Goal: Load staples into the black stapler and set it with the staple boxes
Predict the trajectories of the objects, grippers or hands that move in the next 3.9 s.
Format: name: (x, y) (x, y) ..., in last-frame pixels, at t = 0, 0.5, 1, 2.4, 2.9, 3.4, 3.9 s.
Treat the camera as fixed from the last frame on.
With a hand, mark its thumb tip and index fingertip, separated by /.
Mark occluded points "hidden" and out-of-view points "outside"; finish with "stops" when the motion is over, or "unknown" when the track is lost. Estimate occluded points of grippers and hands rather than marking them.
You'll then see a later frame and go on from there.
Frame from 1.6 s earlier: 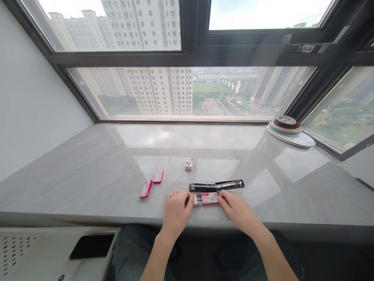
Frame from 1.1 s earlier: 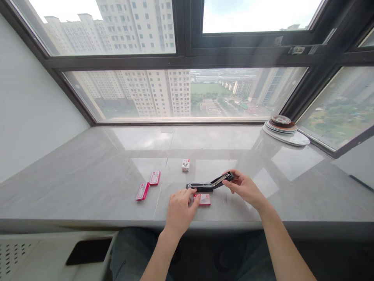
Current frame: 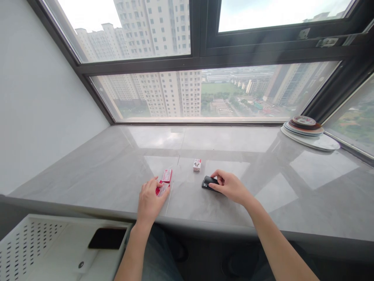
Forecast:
black stapler: (210, 183) (211, 183) (212, 184) (211, 184) (211, 183) (223, 184) hidden
pink staple box: (164, 189) (168, 190) (171, 192) (185, 192) (175, 187) hidden hidden
pink staple box: (167, 176) (167, 176) (167, 176) (167, 176) (168, 172) (191, 164) hidden
small white staple box: (197, 165) (197, 165) (197, 165) (197, 165) (197, 165) (200, 164) (172, 171)
left hand: (167, 188)/(163, 188) (171, 190)/(167, 186) (173, 193)/(169, 191) (188, 192)/(189, 183) (179, 184)/(172, 170) (201, 173)/(202, 162) (174, 180)/(176, 169)
right hand: (212, 184)/(215, 182) (212, 184)/(215, 182) (213, 184)/(216, 182) (213, 185)/(215, 182) (213, 185)/(215, 182) (220, 181)/(223, 185) unknown

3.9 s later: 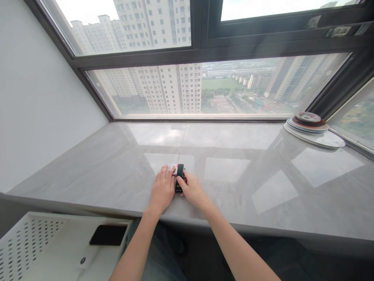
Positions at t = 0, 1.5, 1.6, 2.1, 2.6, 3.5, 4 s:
black stapler: hidden (193, 180) (192, 177) (168, 174) stops
small white staple box: (173, 169) (163, 167) stops
left hand: (174, 178)/(176, 167) (176, 188)/(181, 182) (167, 180)/(170, 173) (163, 173)/(167, 165) (182, 182)/(186, 173) (213, 193)/(211, 176) unknown

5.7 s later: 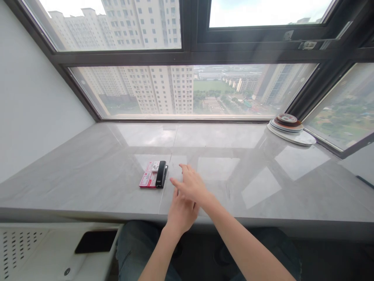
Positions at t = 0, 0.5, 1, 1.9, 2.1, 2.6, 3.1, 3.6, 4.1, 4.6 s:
black stapler: (161, 174) (186, 169) (204, 168) (211, 169) (211, 169) (211, 169) (211, 169) (211, 169) (215, 178) (214, 178)
pink staple box: (152, 180) (152, 180) (152, 180) (199, 190) (208, 187) (204, 188) (212, 188) (211, 192) stops
strip of staples: hidden hidden hidden hidden hidden hidden (212, 186) (210, 189) (201, 181) hidden
left hand: (198, 200)/(201, 182) (192, 197)/(197, 195) (202, 188)/(202, 175) (194, 195)/(198, 182) (203, 193)/(205, 178) (200, 193)/(202, 178) (199, 188)/(199, 178) (194, 178)/(193, 171) (197, 187)/(198, 181) (197, 187)/(197, 180)
right hand: (174, 178)/(181, 165) (186, 174)/(183, 163) (209, 161)/(209, 158) (209, 188)/(209, 195) (213, 184)/(216, 191) (208, 186)/(206, 189) (221, 186)/(218, 183) (211, 193)/(208, 191) (202, 181)/(200, 181) (206, 186)/(205, 184)

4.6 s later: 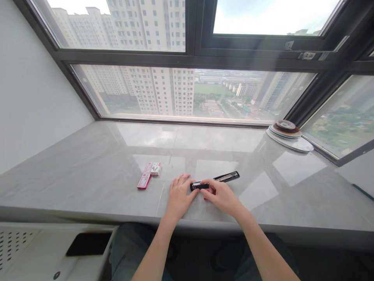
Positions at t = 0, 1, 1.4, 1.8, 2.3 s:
black stapler: (214, 182) (211, 183) (222, 182) (213, 188) (211, 189)
pink staple box: (208, 196) (208, 196) (192, 188) (204, 195) (203, 194)
left hand: (197, 190)/(197, 183) (189, 190)/(201, 180) (193, 197)/(202, 186) (203, 204)/(207, 188) (153, 183)/(149, 177)
right hand: (206, 190)/(205, 187) (207, 182)/(211, 178) (223, 177)/(220, 173) (215, 186)/(212, 178) (217, 186)/(217, 177)

